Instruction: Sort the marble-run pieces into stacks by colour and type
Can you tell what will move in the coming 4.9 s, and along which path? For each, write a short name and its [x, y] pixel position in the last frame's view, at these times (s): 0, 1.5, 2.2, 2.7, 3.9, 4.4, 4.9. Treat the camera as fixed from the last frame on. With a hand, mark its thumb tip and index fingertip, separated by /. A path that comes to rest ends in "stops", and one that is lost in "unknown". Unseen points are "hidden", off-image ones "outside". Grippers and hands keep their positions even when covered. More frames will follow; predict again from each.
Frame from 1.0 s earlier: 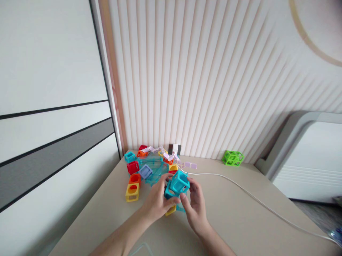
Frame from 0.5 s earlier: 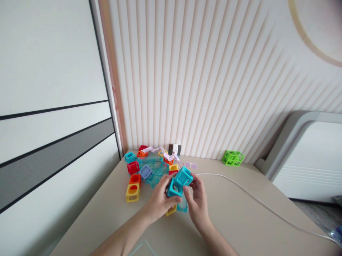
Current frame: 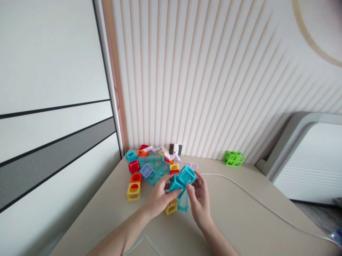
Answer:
teal cube block: [187, 176] [184, 180] [191, 175] [186, 180] [194, 172] [195, 171] [199, 169]
teal cube block: [177, 186] [178, 190] [183, 186] [181, 191] [188, 183] [189, 182] [192, 178]
teal cube block: [131, 156] [131, 156] [131, 156] [131, 156] [169, 176] [169, 178] [175, 188]
left hand: [182, 190]/[178, 177] [177, 189]/[177, 179] [132, 146]/[130, 144] [135, 158]/[132, 154] [164, 173]/[171, 165] [164, 174]/[168, 171] [179, 193]/[176, 173]
right hand: [189, 185]/[194, 173] [184, 193]/[189, 175] [191, 189]/[196, 174] [188, 192]/[193, 178] [196, 180]/[198, 171] [198, 178]/[199, 171] [202, 176]/[204, 172]

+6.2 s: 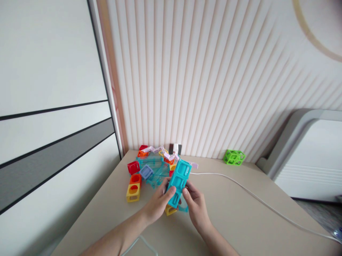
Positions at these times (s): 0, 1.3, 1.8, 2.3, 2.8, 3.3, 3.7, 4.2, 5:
teal cube block: [183, 170] [180, 167] [181, 169] [184, 171] [188, 174] [189, 175] [190, 174] [184, 171] [190, 176]
teal cube block: [178, 183] [176, 180] [176, 182] [177, 183] [180, 185] [180, 185] [183, 188] [176, 182] [179, 184]
teal cube block: [173, 198] [172, 195] [171, 196] [170, 197] [172, 198] [172, 197] [177, 203] [167, 193] [169, 191]
left hand: [175, 186]/[179, 184] [174, 183]/[175, 181] [175, 186]/[176, 181] [176, 186]/[177, 185] [181, 194]/[180, 183] [181, 195]/[182, 185] [172, 184]/[183, 185] [174, 182]/[175, 175] [177, 192]/[175, 177]
right hand: [183, 188]/[177, 180] [180, 191]/[174, 183] [178, 191]/[174, 183] [188, 183]/[182, 176] [188, 185]/[182, 180] [189, 186]/[183, 180] [192, 185]/[184, 181] [188, 183]/[181, 178] [187, 188]/[183, 182]

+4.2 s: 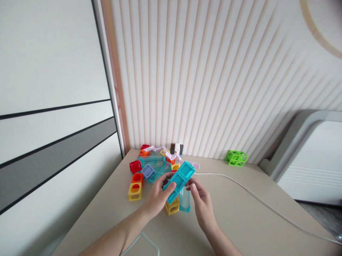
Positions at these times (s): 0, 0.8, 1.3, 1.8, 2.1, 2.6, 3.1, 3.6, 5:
teal cube block: [186, 171] [192, 176] [194, 179] [183, 167] [174, 161] [183, 168] [208, 166] [231, 151] [251, 152]
teal cube block: [178, 182] [181, 184] [181, 181] [176, 179] [171, 174] [179, 178] [198, 174] [226, 156] [250, 157]
teal cube block: [169, 193] [171, 191] [168, 184] [171, 191] [168, 189] [175, 187] [189, 181] [221, 162] [248, 162]
left hand: [176, 182]/[177, 175] [180, 192]/[178, 177] [177, 188]/[173, 175] [169, 176]/[174, 176] [167, 171]/[178, 179] [173, 182]/[177, 174] [175, 191]/[181, 178] [179, 201]/[185, 199] unknown
right hand: [191, 183]/[184, 178] [189, 188]/[186, 182] [190, 189]/[184, 184] [189, 191]/[186, 177] [185, 191]/[181, 180] [176, 196]/[181, 180] [192, 184]/[195, 178] [221, 160]/[225, 161] [243, 163]/[248, 164]

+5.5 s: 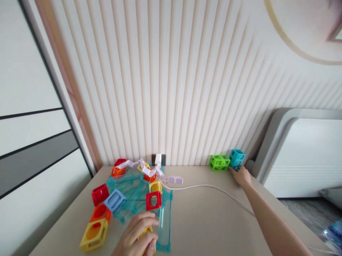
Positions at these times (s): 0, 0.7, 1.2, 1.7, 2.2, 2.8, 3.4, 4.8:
teal cube block: [238, 155] [237, 163] stops
teal cube block: [236, 161] [235, 170] stops
teal cube block: [235, 166] [232, 178] stops
left hand: [149, 236]/[155, 242] [116, 198]/[120, 189] [118, 197]/[119, 186] [81, 189]/[90, 180] [87, 191]/[96, 182] [95, 188]/[100, 188] [100, 186]/[100, 194] [109, 193]/[103, 194]
right hand: [231, 166]/[235, 167] [180, 214]/[171, 208] [164, 216]/[156, 211] [161, 221]/[152, 217] [159, 223]/[151, 224] [158, 228]/[149, 229] outside outside

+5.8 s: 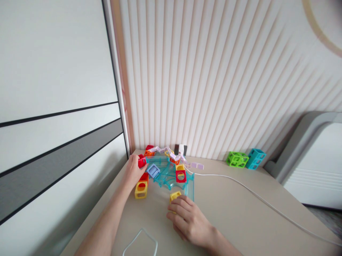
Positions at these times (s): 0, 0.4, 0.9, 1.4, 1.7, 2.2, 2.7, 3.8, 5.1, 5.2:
red cube block: [142, 161] [139, 159] [135, 157] [145, 165] [148, 169] [150, 170] [158, 173] [176, 208] [173, 197] [172, 193]
red cube block: [181, 176] [181, 176] [181, 176] [181, 176] [181, 176] [181, 176] [181, 176] [186, 175] [183, 186] [181, 182]
left hand: [145, 163]/[141, 162] [144, 160]/[138, 158] [142, 159]/[133, 155] [145, 168]/[143, 161] [144, 174]/[150, 167] [156, 177]/[152, 169] [163, 175]/[163, 167] [179, 205]/[186, 196] [179, 192]/[180, 178] [178, 188]/[178, 177]
right hand: [174, 218]/[167, 217] [174, 218]/[167, 217] [174, 217]/[168, 216] [174, 218]/[167, 217] [177, 215]/[169, 213] [190, 186]/[185, 179] [189, 186]/[183, 175] [189, 180]/[188, 179] [189, 189]/[185, 178] [187, 189]/[188, 174]

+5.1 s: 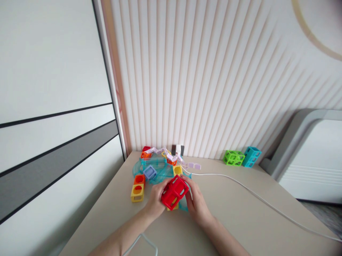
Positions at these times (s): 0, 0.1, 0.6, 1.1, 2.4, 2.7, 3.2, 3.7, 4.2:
red cube block: [170, 198] [169, 195] [169, 195] [163, 193] [178, 196] [192, 186] [183, 196] [180, 196] [179, 196]
red cube block: [180, 187] [178, 183] [177, 184] [171, 181] [190, 188] [207, 180] [195, 188] [194, 187] [191, 187]
red cube block: [146, 149] [146, 149] [146, 149] [146, 149] [146, 149] [146, 149] [147, 149] [142, 147] [140, 143]
left hand: [176, 193]/[177, 179] [175, 189]/[175, 178] [174, 191]/[173, 177] [169, 183]/[167, 175] [176, 194]/[179, 190] [147, 146]/[148, 147] [148, 150]/[146, 149] [144, 147]/[142, 145] [138, 144]/[141, 141]
right hand: [186, 190]/[182, 178] [185, 190]/[185, 175] [175, 199]/[170, 194] [176, 200]/[172, 190] [188, 200]/[189, 182] [203, 190]/[199, 184] [193, 202]/[197, 185] [191, 203]/[196, 184] [189, 202]/[194, 183]

